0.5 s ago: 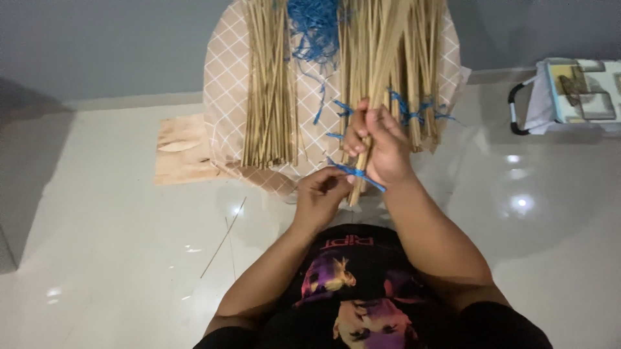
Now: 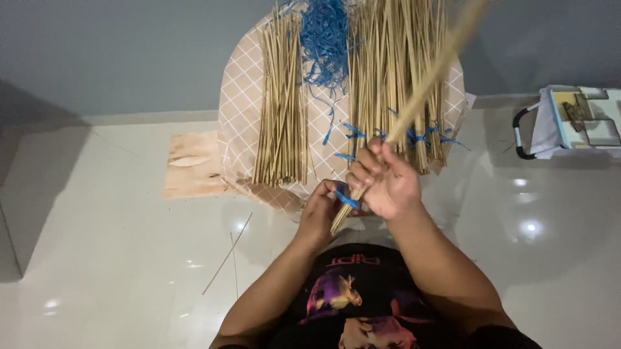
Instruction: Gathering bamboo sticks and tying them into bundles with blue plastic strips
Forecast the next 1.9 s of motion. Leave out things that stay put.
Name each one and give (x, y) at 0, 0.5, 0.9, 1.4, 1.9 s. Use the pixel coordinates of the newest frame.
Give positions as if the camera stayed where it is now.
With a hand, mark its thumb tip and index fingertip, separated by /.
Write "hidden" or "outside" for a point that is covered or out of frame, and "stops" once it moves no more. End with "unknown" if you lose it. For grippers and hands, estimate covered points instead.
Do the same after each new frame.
bundle of bamboo sticks: (404, 120) (466, 133) (366, 98) (305, 105) (303, 100)
blue plastic strip: (346, 200) (354, 211) (323, 216) (321, 227) (303, 225)
left hand: (335, 194)/(338, 194) (342, 200)/(365, 206) (317, 212)/(317, 205) (314, 226)/(311, 227) (296, 223)/(294, 226)
right hand: (389, 142)/(380, 155) (443, 139)/(426, 176) (349, 122)/(355, 145) (299, 115)/(303, 119) (290, 118)/(311, 98)

